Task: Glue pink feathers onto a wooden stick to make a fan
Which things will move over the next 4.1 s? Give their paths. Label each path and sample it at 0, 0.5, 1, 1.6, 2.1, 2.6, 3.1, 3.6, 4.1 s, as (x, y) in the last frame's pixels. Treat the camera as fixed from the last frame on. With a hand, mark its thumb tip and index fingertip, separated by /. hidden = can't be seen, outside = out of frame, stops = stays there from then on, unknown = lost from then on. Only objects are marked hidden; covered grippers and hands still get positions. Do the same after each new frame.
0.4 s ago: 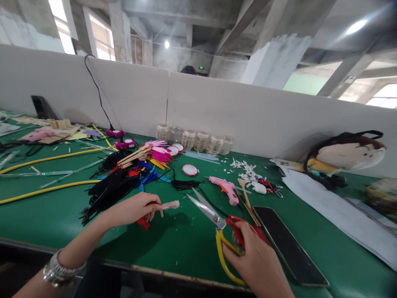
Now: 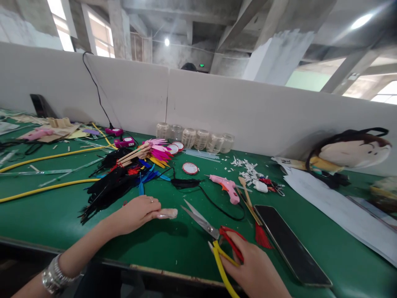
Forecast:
scissors with red and yellow handles: (216, 235) (212, 247) (215, 249) (214, 251) (215, 247) (215, 242) (214, 237) (210, 239) (209, 237)
wooden stick with red tassel: (151, 214) (149, 219) (149, 219) (150, 222) (149, 222) (149, 208) (148, 217) (155, 226) (160, 220)
left hand: (163, 213)/(155, 220) (159, 218)/(151, 224) (159, 218)/(151, 224) (161, 222)/(151, 226) (160, 222)/(151, 226) (156, 206)/(154, 211) (154, 215)/(150, 222) (160, 224)/(160, 223) (162, 223)/(164, 216)
right hand: (221, 250)/(219, 235) (217, 262)/(216, 247) (221, 263)/(219, 249) (219, 267)/(218, 255) unknown

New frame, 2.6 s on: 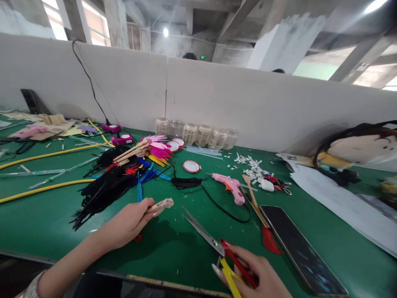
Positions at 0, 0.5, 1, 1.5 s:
scissors with red and yellow handles: (220, 248) (218, 242) (214, 244) (213, 242)
wooden stick with red tassel: (147, 212) (146, 221) (154, 231) (160, 224)
left hand: (155, 209)/(152, 214) (152, 219)/(148, 226) (159, 229)/(160, 226) (161, 228)/(163, 219)

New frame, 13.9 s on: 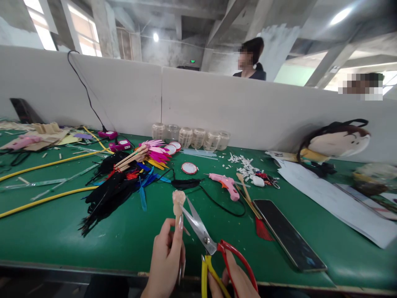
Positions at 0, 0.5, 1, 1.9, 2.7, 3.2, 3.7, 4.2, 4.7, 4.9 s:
scissors with red and yellow handles: hidden hidden (198, 235) hidden hidden (198, 233) (196, 229) (195, 226) (194, 222) (193, 221)
left hand: (182, 223)/(184, 234) (180, 221)/(179, 234) (177, 221)/(180, 231) (179, 222)/(180, 234) (179, 224)/(181, 231) (178, 221)/(181, 228) stops

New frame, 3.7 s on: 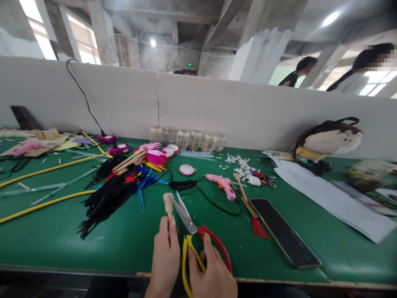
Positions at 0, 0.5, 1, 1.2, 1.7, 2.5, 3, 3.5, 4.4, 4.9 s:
scissors with red and yellow handles: (192, 228) (191, 226) (190, 222) (190, 221) (202, 194) hidden hidden hidden (194, 235) (199, 238)
right hand: (196, 244)/(204, 232) (195, 243)/(204, 231) (193, 240)/(202, 227) (194, 238)/(202, 224) (203, 210)/(213, 199) unknown

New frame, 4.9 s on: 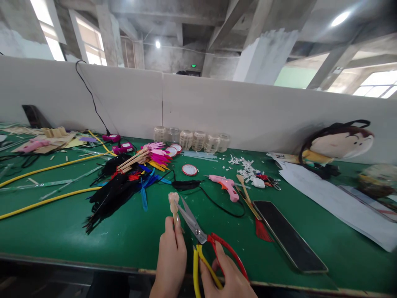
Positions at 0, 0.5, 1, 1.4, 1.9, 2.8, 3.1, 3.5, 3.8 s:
scissors with red and yellow handles: (202, 238) (204, 238) (200, 226) (207, 206) (214, 222) (231, 228) (230, 221) (228, 226) (229, 229)
wooden stick with red tassel: (176, 223) (177, 223) (179, 223) (178, 223) (164, 218) (142, 205) (154, 208) (158, 210) (139, 212)
left hand: (178, 220)/(181, 229) (179, 222)/(182, 229) (180, 223)/(184, 231) (180, 222)/(184, 229) (176, 212)/(172, 220) (158, 201)/(147, 206) (168, 209)/(159, 215) (173, 211)/(163, 216) (156, 211)/(152, 215)
right hand: (206, 256)/(214, 239) (211, 258)/(218, 240) (206, 243)/(213, 230) (211, 224)/(219, 213) (222, 240)/(228, 224) (238, 244)/(242, 234) (237, 234)/(240, 226) (220, 226)/(215, 214) (173, 239)/(171, 210)

